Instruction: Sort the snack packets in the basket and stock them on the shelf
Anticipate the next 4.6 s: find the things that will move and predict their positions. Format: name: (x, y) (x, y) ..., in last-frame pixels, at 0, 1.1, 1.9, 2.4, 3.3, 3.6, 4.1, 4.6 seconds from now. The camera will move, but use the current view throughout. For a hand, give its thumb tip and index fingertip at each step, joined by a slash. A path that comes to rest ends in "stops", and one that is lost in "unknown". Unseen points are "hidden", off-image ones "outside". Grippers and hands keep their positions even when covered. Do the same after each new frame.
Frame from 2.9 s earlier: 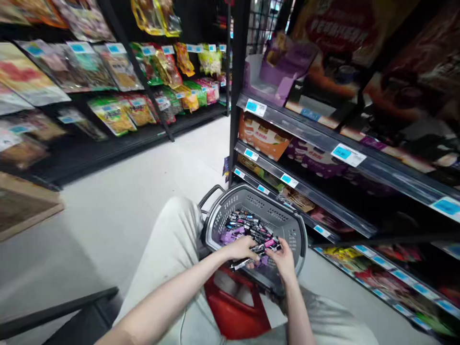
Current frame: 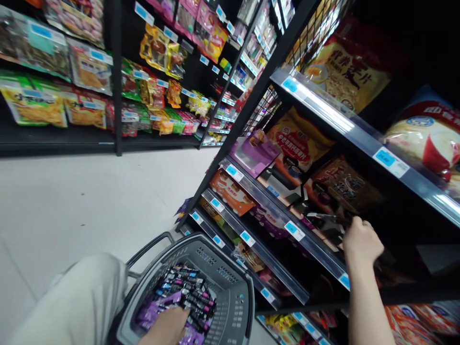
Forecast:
bunch of black and pink stick packets: hidden outside outside outside (207, 338) (205, 342) outside outside
right hand: (353, 228)/(351, 227) outside outside (221, 335)/(218, 335) (221, 336)/(218, 341) (216, 338)/(213, 338) (218, 337)/(214, 342) (232, 330)/(227, 334)

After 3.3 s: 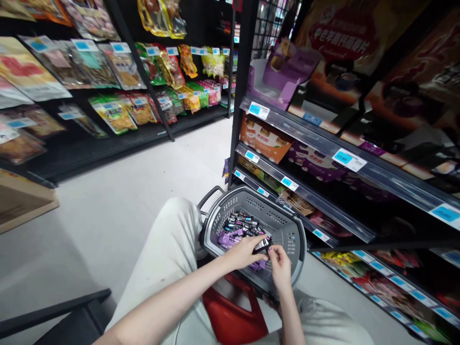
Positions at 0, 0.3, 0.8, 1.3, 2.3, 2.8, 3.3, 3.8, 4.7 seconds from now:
bunch of black and pink stick packets: (260, 248) (259, 251) (245, 269) (263, 256) (266, 258) (277, 264) (278, 260) (270, 261) (273, 266)
left hand: (265, 255)/(268, 235) (264, 256)/(268, 242) (254, 269)/(258, 265) (252, 265)/(262, 258) (250, 275)/(258, 265) (259, 269)/(269, 262) (267, 268)/(264, 272) (264, 281)/(262, 276) (256, 293)/(262, 282)
right hand: (271, 249)/(270, 252) (268, 249)/(266, 250) (269, 249)/(267, 253) (281, 247)/(278, 250) (284, 249)/(282, 253) (301, 251)/(297, 254) (291, 252)/(294, 246) (278, 251)/(286, 245) unknown

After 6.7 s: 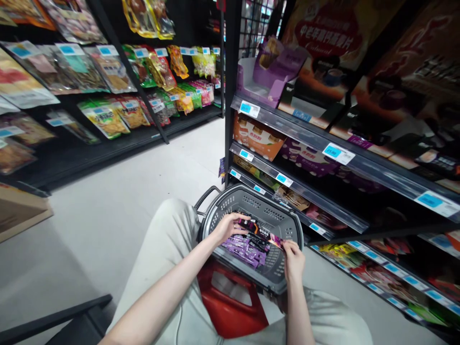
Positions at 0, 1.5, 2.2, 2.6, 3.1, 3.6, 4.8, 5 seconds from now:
bunch of black and pink stick packets: (259, 234) (266, 234) (330, 174) (370, 137) hidden hidden hidden hidden
bunch of black and pink stick packets: hidden hidden hidden hidden hidden (453, 70) (272, 242) (269, 243)
right hand: (286, 244)/(284, 244) (287, 243)/(287, 242) (305, 240)/(303, 238) (378, 141)/(373, 136) unknown

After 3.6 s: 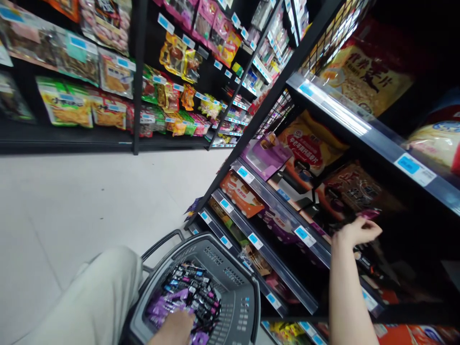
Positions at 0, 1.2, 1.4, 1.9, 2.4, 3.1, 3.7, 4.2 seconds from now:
bunch of black and pink stick packets: (365, 216) (233, 333) (229, 335) (222, 344) outside outside outside (226, 331)
left hand: (188, 338)/(194, 326) (218, 338)/(221, 312) (216, 337)/(219, 315) (211, 330)/(209, 328) (207, 327)/(195, 335) (207, 342)/outside (210, 322)/(209, 323) (213, 304)/(205, 316)
right hand: (363, 220)/(364, 218) (250, 344)/(257, 326) outside/(251, 331) outside outside outside outside outside

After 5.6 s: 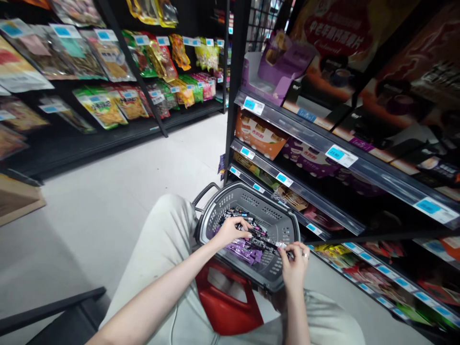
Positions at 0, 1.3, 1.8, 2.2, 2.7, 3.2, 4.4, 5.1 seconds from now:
bunch of black and pink stick packets: (269, 243) (271, 252) (269, 248) (272, 254) (271, 265) (262, 239) (265, 243) (365, 141)
left hand: (252, 236)/(248, 232) (254, 256)/(256, 246) (262, 268)/(258, 264) (261, 279)/(257, 271) (259, 290)/(251, 277) (244, 226)/(244, 223) (234, 240)/(231, 237) (231, 243)/(236, 237)
right hand: (282, 248)/(284, 250) (295, 247)/(292, 245) (265, 248)/(266, 241) (277, 241)/(274, 244) (285, 243)/(282, 245) (283, 245)/(283, 244) (284, 251)/(283, 253) (380, 145)/(376, 141)

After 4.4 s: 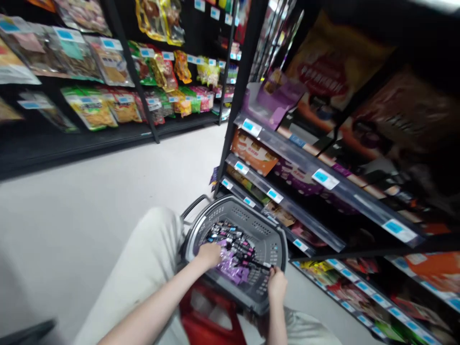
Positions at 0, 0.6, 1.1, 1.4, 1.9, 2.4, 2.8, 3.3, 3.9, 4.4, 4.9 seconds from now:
bunch of black and pink stick packets: (253, 261) (341, 169) (341, 161) hidden hidden hidden hidden hidden hidden hidden hidden
bunch of black and pink stick packets: hidden hidden hidden (380, 149) (264, 242) (257, 259) (255, 260) (253, 259) (248, 266) (249, 262) (253, 261)
left hand: (221, 258)/(218, 254) (218, 261)/(224, 255) (227, 257)/(229, 257) (226, 255)/(229, 252) (241, 249)/(246, 230) (243, 257)/(247, 248) (241, 249)/(244, 248) (242, 257)/(244, 246) (240, 254)/(237, 255) (237, 249)/(236, 249) (240, 250)/(240, 249)
right hand: (271, 269)/(270, 271) (352, 174)/(349, 170) (335, 163)/(337, 162) (380, 144)/(376, 145) (269, 246)/(272, 240) (276, 269)/(279, 258) (273, 273)/(274, 263) (268, 270)/(269, 263) (264, 275)/(263, 277) (267, 275)/(263, 274) (273, 271)/(270, 263)

